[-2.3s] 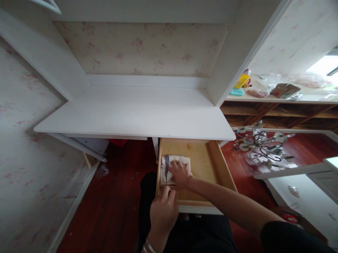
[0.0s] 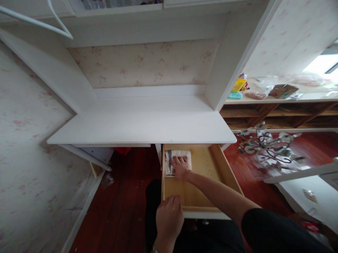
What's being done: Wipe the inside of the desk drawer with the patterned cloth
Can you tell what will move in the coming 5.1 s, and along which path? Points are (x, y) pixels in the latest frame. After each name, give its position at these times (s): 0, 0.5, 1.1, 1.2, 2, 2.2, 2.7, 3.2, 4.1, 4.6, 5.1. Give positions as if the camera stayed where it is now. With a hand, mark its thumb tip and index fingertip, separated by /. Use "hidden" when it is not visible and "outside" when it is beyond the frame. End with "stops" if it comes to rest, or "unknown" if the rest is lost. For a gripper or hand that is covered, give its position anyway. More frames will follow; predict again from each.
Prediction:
cream patterned cloth: (178, 162) (195, 157) (210, 186) (209, 186) (178, 172) (178, 159) (194, 157) (209, 178) (178, 171) (185, 158) (204, 166)
right hand: (175, 172)/(171, 162) (192, 165)/(187, 156) (216, 198)/(204, 185) (215, 199)/(204, 185) (174, 183)/(170, 171) (173, 169)/(170, 158) (193, 165)/(189, 156) (212, 189)/(202, 175) (175, 181)/(171, 171) (185, 164)/(181, 156) (209, 176)/(201, 166)

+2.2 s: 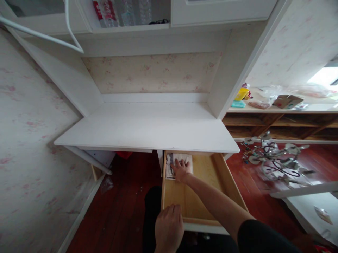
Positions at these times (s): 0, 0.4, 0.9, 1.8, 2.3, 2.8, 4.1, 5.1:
cream patterned cloth: (179, 166) (196, 165) (211, 189) (179, 179) (186, 165) (206, 175) (180, 173) (208, 179)
right hand: (175, 176)/(171, 165) (195, 174)/(191, 163) (214, 201)/(204, 185) (175, 190)/(172, 178) (186, 172)/(183, 164) (211, 186)/(203, 175) (177, 182)/(175, 171) (212, 191)/(204, 179)

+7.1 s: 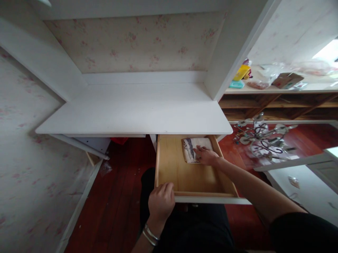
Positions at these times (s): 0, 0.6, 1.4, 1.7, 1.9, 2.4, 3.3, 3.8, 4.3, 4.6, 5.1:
cream patterned cloth: (198, 150) (200, 173) (173, 149) (174, 149) (177, 151) (170, 151) (205, 154) (213, 189) (178, 184) (164, 168) (165, 151)
right hand: (199, 159)/(195, 149) (196, 185)/(193, 174) (167, 157)/(165, 150) (172, 164)/(168, 150) (178, 155)/(171, 153) (166, 154)/(165, 155) (204, 154)/(206, 157) (217, 190)/(214, 188) (181, 187)/(175, 185) (164, 168)/(161, 167) (163, 150)/(162, 147)

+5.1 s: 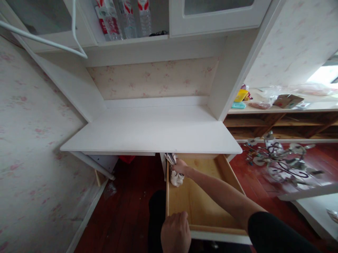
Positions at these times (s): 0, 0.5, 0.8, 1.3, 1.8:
cream patterned cloth: (175, 171) (176, 168) (189, 168) (214, 175) hidden
right hand: (174, 169)/(172, 166) (179, 170)/(173, 168) (189, 169)/(186, 168) (216, 175)/(213, 177) unknown

